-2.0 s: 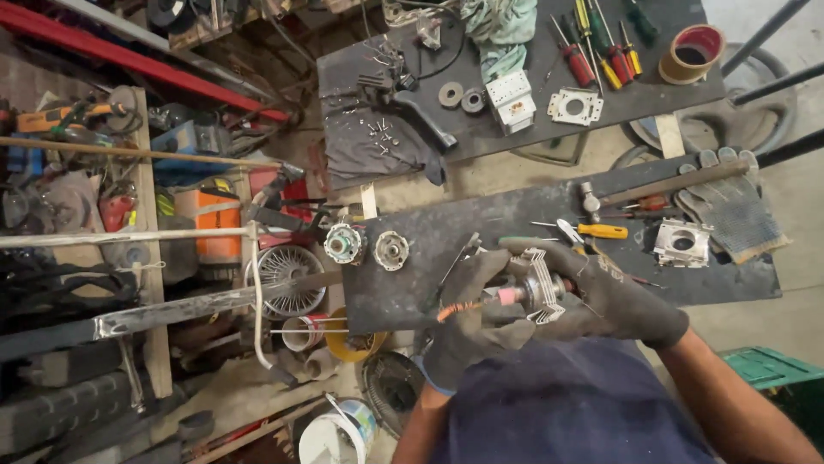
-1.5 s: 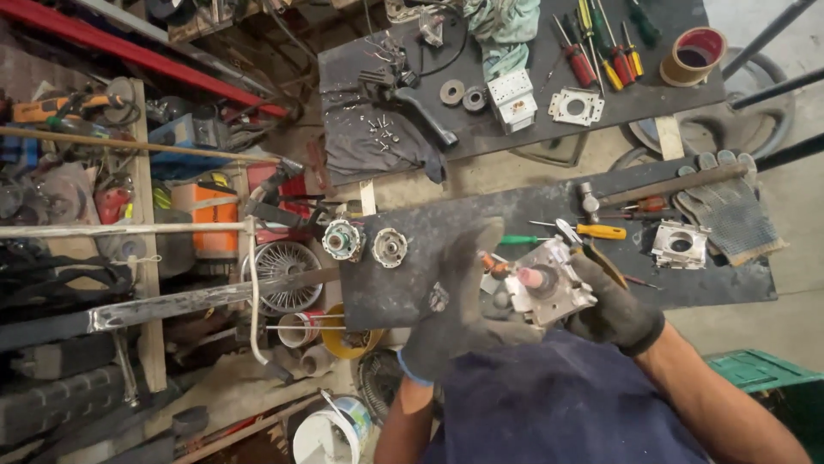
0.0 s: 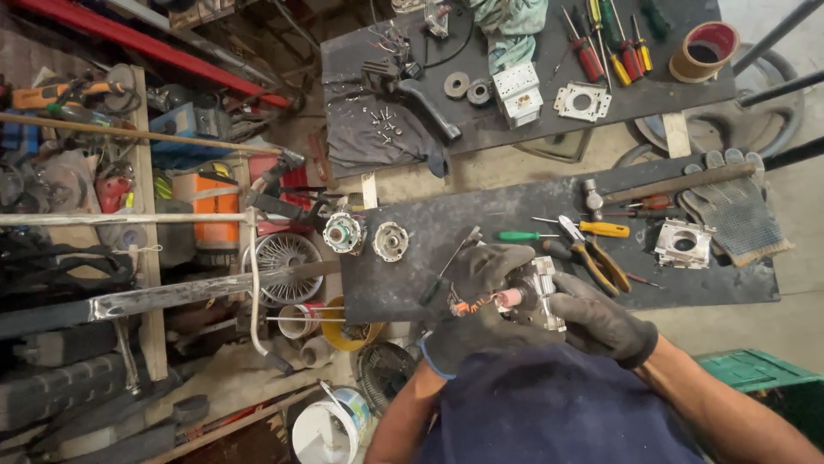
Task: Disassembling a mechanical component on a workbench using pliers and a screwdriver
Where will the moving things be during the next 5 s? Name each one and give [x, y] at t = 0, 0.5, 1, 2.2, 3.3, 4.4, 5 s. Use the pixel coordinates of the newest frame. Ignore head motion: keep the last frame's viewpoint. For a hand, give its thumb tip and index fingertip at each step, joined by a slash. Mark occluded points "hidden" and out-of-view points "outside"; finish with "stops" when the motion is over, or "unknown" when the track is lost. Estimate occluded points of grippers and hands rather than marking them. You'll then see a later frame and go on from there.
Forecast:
finned magnetron core with pink tip and copper wire: [536, 296] [462, 290] [467, 289] [487, 288] [503, 316] [516, 272] [517, 256]
left hand: [546, 325]/[530, 252] [442, 291]/[453, 281] [505, 313]/[428, 246] [500, 327]/[457, 233] [506, 357]/[477, 269] [509, 320]/[490, 306] [523, 291]/[498, 298]
right hand: [547, 308]/[518, 290] [538, 307]/[559, 280] [536, 261]/[527, 241] [504, 287]/[490, 269] [540, 357]/[497, 266] [523, 342]/[507, 230] [520, 288]/[517, 216]

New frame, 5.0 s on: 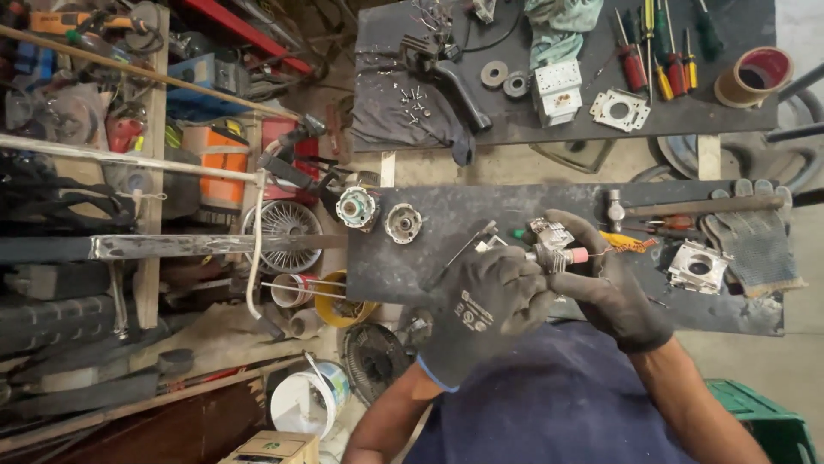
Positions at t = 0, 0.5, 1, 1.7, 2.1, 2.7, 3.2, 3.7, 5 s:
finned magnetron core with pink tip and copper wire: [551, 251] [555, 254] [553, 270] [554, 277] [550, 273] [533, 276] [536, 257] [500, 210] [539, 284]
left hand: [560, 286]/[531, 290] [544, 289]/[530, 286] [566, 322]/[523, 228] [542, 303]/[537, 281] [524, 303]/[527, 276] [532, 274]/[535, 243] [511, 238]/[537, 228] [485, 236]/[493, 213] [534, 295]/[515, 256]
right hand: [546, 284]/[552, 212] [545, 282]/[557, 216] [543, 295]/[550, 223] [554, 356]/[547, 242] [542, 335]/[544, 237] [528, 322]/[543, 210] [531, 283]/[522, 227] [563, 251]/[588, 207] [572, 270]/[555, 261]

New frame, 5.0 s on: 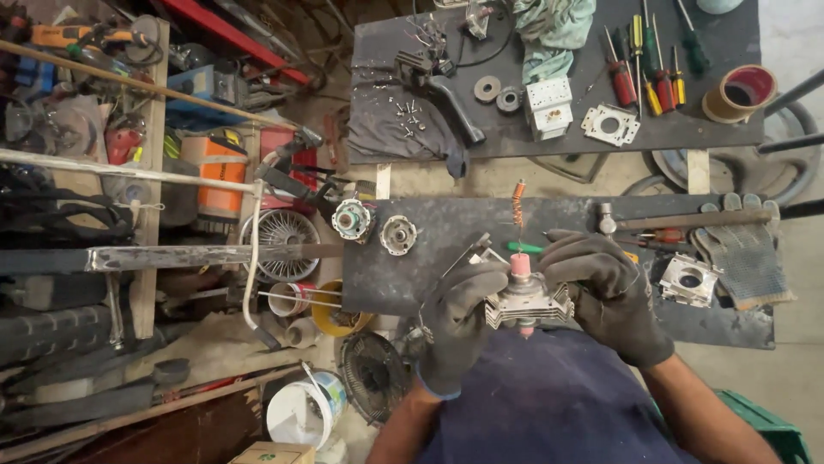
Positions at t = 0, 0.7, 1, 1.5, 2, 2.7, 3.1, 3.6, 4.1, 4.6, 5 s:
finned magnetron core with pink tip and copper wire: [527, 303] [553, 322] [544, 303] [536, 279] [544, 250] [539, 252] [546, 235] [527, 263] [526, 264] stops
left hand: [521, 315]/[503, 276] [541, 323]/[544, 296] [548, 342]/[540, 287] [515, 283]/[525, 276] [523, 259]/[520, 251] [507, 264]/[505, 256] [527, 271]/[534, 264] [505, 252]/[511, 252] [501, 255]/[514, 257] [504, 257]/[510, 257] [497, 257]/[505, 256]
right hand: [558, 290]/[543, 280] [563, 357]/[538, 289] [541, 322]/[533, 280] [538, 297]/[540, 249] [549, 253]/[543, 239] [538, 255]/[544, 238] [528, 283]/[556, 221] [502, 309]/[521, 223] [498, 313]/[516, 243] [503, 310]/[523, 250] [499, 313]/[524, 249]

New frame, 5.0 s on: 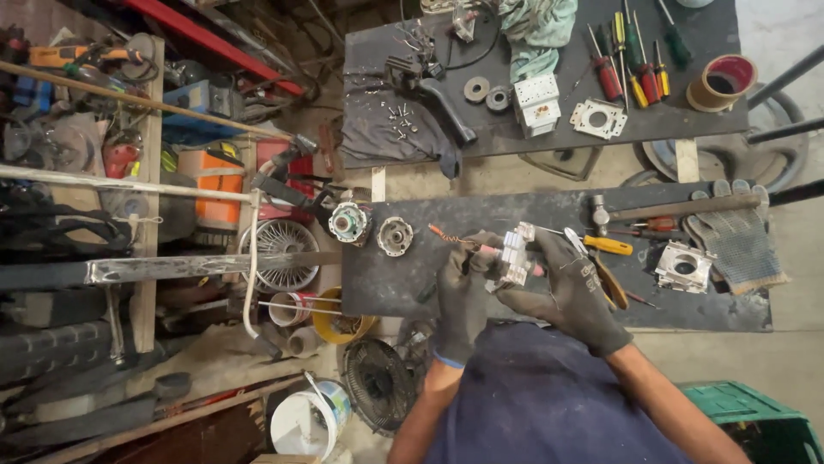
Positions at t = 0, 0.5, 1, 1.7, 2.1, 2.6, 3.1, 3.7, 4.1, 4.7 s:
finned magnetron core with pink tip and copper wire: [515, 255] [519, 249] [532, 241] [528, 246] [530, 247] [504, 255] [511, 250] [601, 220] [566, 251] [553, 247]
U-shaped sheet metal housing: hidden hidden hidden hidden hidden hidden hidden [491, 266] [474, 268] [427, 268]
left hand: [491, 245]/[499, 244] [491, 236]/[500, 246] [510, 232]/[510, 223] [497, 237]/[497, 227] [495, 240]/[495, 231] [472, 241]/[476, 236] [481, 235]/[482, 228] [514, 283]/[480, 239] [460, 268]/[455, 256] [395, 263]/[437, 248]
right hand: [495, 300]/[517, 236] [497, 292]/[521, 231] [506, 278]/[521, 215] [508, 269]/[528, 223] [502, 270]/[524, 231] [490, 294]/[504, 228] [494, 289]/[511, 224] [579, 242]/[592, 216] [550, 273]/[568, 237] [534, 262]/[554, 259]

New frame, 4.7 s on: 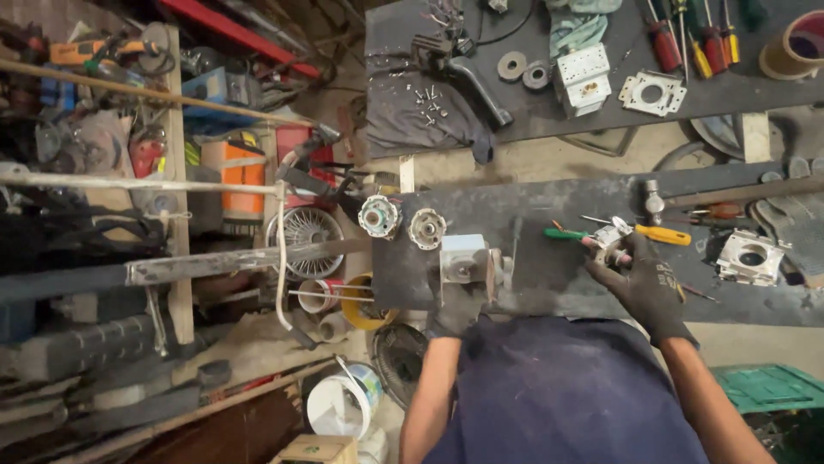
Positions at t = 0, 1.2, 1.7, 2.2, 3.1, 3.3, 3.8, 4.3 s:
finned magnetron core with pink tip and copper wire: [609, 244] [557, 275] [554, 282] stops
U-shaped sheet metal housing: [466, 267] [486, 244] [538, 234] [574, 241] [539, 253] [568, 251] [589, 248] [543, 247]
left hand: [433, 263]/[476, 244] [449, 232]/[480, 235] [485, 241]/[519, 241] [570, 251]/[549, 234] [486, 251]/[487, 249] [473, 247]/[470, 250] [485, 249]/[473, 234] [545, 229]/[530, 208]
right hand: [588, 261]/[610, 257] [556, 265]/[583, 261] [546, 252]/[544, 242] [571, 255]/[556, 234] [532, 276]/[534, 252] [572, 269]/[572, 226] [596, 268]/[595, 238] [532, 252]/[535, 248]

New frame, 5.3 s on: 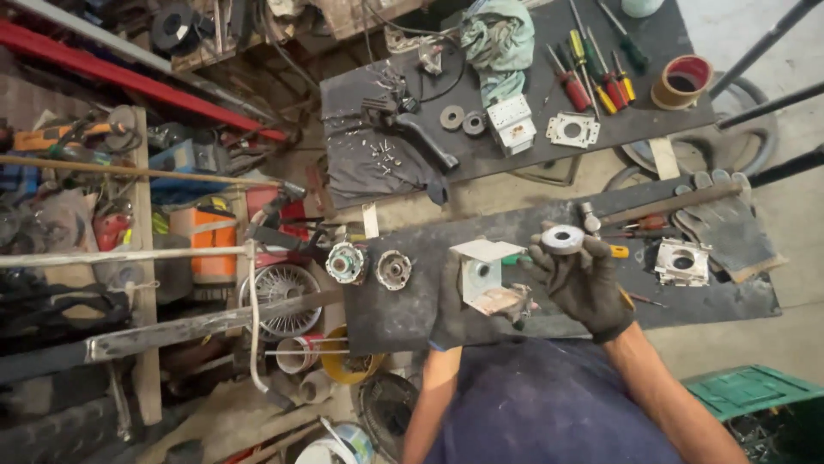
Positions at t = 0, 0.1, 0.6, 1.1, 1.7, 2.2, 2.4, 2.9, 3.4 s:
U-shaped sheet metal housing: [487, 275] [481, 272] [473, 246] [385, 267] [382, 281] [426, 261] [428, 260] [437, 301] [449, 287]
left hand: [457, 236]/[478, 247] [460, 240]/[480, 250] [468, 250]/[480, 253] [411, 260]/[415, 256] [381, 285]/[370, 275] [403, 280]/[384, 255] [399, 282]/[378, 248] [420, 261]/[426, 251] [428, 266]/[436, 253]
right hand: [588, 242]/[543, 225] [592, 241]/[549, 218] [511, 308]/[511, 286] [535, 298]/[547, 297] [494, 246]/[492, 241] [460, 249]/[447, 251] [453, 262]/[441, 235] [453, 282]/[446, 237] [454, 255]/[467, 266]

